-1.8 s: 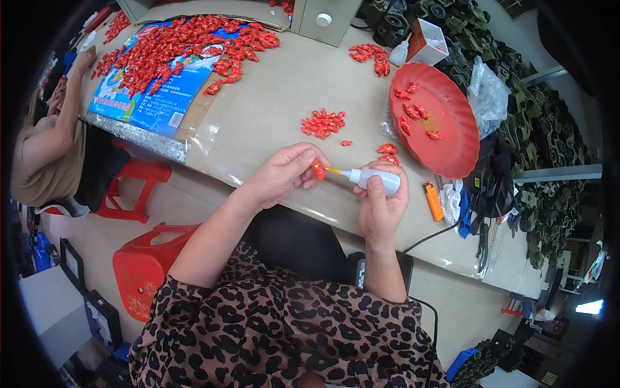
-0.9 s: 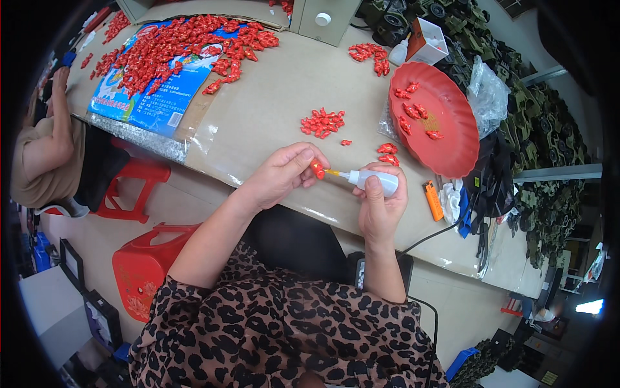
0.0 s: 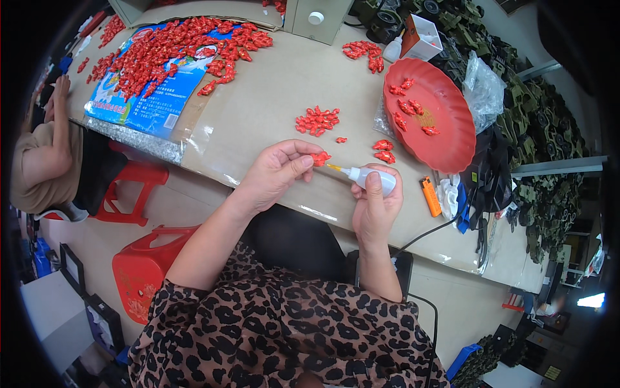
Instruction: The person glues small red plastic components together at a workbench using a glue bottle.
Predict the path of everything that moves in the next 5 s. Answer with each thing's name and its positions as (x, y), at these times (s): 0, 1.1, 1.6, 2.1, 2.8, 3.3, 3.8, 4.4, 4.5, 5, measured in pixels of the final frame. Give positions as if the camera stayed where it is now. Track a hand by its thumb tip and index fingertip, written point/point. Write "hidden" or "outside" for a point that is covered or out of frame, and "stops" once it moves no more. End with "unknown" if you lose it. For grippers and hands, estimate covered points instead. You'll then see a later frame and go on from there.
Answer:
white glue bottle with yellow nozzle: (370, 178) (368, 178) (378, 172) (375, 153) (373, 159) (361, 187) (360, 188) (360, 185) (361, 186) (359, 191)
red plastic figurine body: (319, 159) (315, 157) (315, 155) (307, 162) (309, 167) (318, 178) (320, 180) stops
tiny red plastic part: (341, 140) (341, 140) (341, 140) (341, 140) (339, 155) (326, 181) hidden hidden hidden hidden
left hand: (311, 162)/(318, 154) (309, 163)/(314, 150) (307, 161)/(312, 147) (293, 152)/(308, 154) (294, 153)/(314, 158) (306, 162)/(324, 170) (310, 164)/(326, 173) (312, 166)/(327, 177) (313, 166)/(328, 177) (319, 182)/(333, 175)
right hand: (374, 175)/(376, 169) (377, 174)/(372, 173) (385, 174)/(382, 165) (367, 152)/(373, 137) (345, 161)/(349, 160) (332, 185)/(335, 183) stops

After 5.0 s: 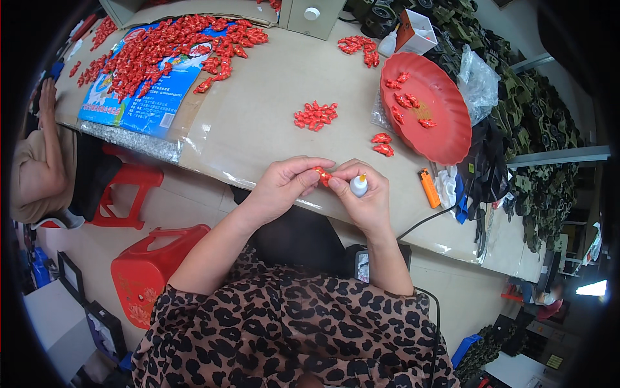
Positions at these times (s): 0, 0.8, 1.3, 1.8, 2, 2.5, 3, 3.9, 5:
white glue bottle with yellow nozzle: (359, 184) (354, 190) (360, 185) (372, 170) (368, 169) (362, 169) (342, 184) (357, 184) (354, 190)
red plastic figurine body: (323, 177) (316, 177) (323, 170) (334, 154) (326, 154) (323, 158) (307, 171) (321, 170) (318, 178)
left hand: (319, 177)/(332, 169) (320, 183)/(329, 168) (324, 179)/(335, 167) (339, 167)/(348, 159) (334, 165)/(346, 158) (329, 164)/(340, 159) (308, 176)/(318, 166) (324, 175)/(336, 166) (317, 187)/(330, 174)
right hand: (331, 182)/(336, 180) (326, 186)/(332, 183) (333, 179)/(337, 179) (349, 165)/(349, 164) (345, 163)/(345, 161) (336, 165)/(338, 165) (320, 179)/(323, 182) (331, 180)/(334, 179) (328, 184)/(333, 182)

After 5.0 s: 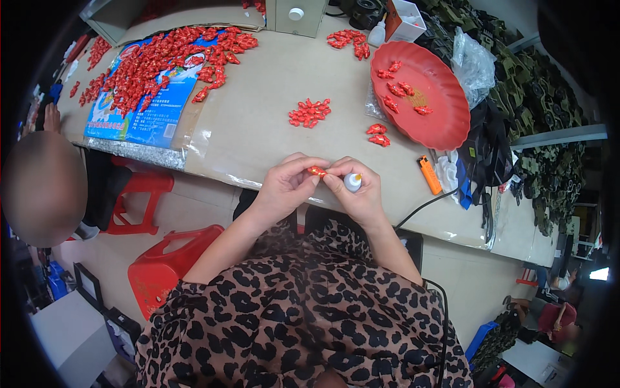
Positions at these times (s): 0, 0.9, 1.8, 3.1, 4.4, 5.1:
white glue bottle with yellow nozzle: (353, 181) (354, 176) (354, 174) hidden (350, 156) (345, 154)
left hand: (316, 181)/(328, 167) (316, 185)/(330, 171) (318, 185)/(329, 170) (319, 178)/(330, 166) (320, 165)/(329, 152) (318, 166)/(327, 156)

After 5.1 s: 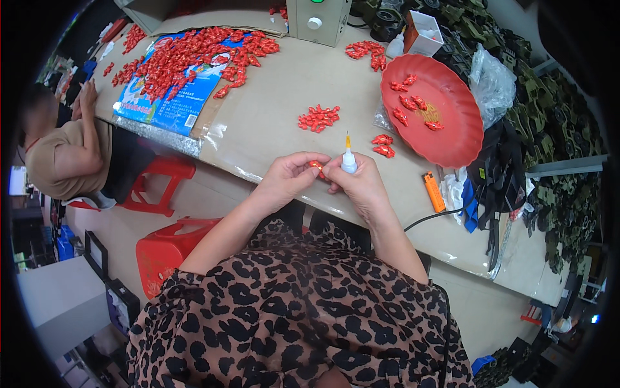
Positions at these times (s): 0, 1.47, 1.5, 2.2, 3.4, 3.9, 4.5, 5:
white glue bottle with yellow nozzle: (349, 161) (353, 164) (353, 164) (355, 163) (366, 179) (366, 178) (362, 167) (359, 165)
right hand: (328, 169)/(330, 168) (332, 174)/(333, 174) (332, 174)/(333, 174) (334, 170)/(335, 170) (338, 182)/(345, 173) (339, 179)/(344, 171) (338, 171)/(339, 170) (336, 170)/(337, 170)

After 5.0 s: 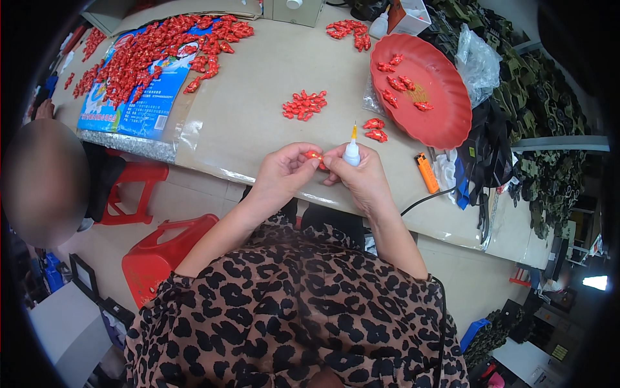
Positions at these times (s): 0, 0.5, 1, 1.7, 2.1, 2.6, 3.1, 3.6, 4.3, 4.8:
white glue bottle with yellow nozzle: (352, 152) (359, 157) (401, 172) (372, 175) (370, 177) (371, 177) (374, 182) (375, 182) (374, 179) (372, 162)
red plastic figurine body: (316, 158) (320, 158) (344, 156) (370, 142) stops
handful of red plastic figurines: hidden hidden (228, 31) (228, 31) (215, 27) (225, 30) hidden hidden outside outside
left hand: (317, 162)/(323, 154) (310, 154)/(321, 152) (341, 161)/(348, 149) (296, 83)/(299, 82) (255, 41)/(251, 27) (246, 48)/(245, 41) outside outside (270, 12)/(274, 4) (265, 21)/(273, 34)
right hand: (328, 160)/(328, 159) (333, 160)/(331, 157) (378, 159)/(377, 152) (350, 167)/(353, 163) (348, 173)/(351, 169) (347, 174)/(349, 170) (350, 178)/(352, 174) (352, 178)/(355, 174) (350, 175)/(352, 171) (355, 165)/(360, 149)

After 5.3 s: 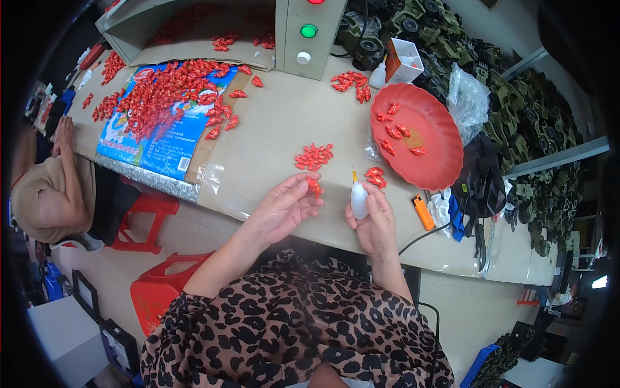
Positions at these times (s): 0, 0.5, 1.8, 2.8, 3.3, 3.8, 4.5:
white glue bottle with yellow nozzle: (358, 199) (372, 196) (372, 205) (371, 206) (373, 205) (371, 207) (369, 201)
red plastic figurine body: (314, 186) (323, 192) (323, 197) (322, 196) (324, 196) (322, 195) (317, 203)
left hand: (305, 182)/(319, 178) (325, 199)/(328, 187) (325, 205)/(328, 191) (325, 204)/(326, 191) (325, 204)/(326, 191) (324, 202)/(325, 191) (312, 185)/(322, 201)
right hand: (368, 200)/(359, 184) (386, 195)/(380, 186) (371, 207)/(378, 198) (367, 208)/(376, 200) (369, 207)/(377, 198) (369, 207)/(377, 199) (371, 202)/(374, 193)

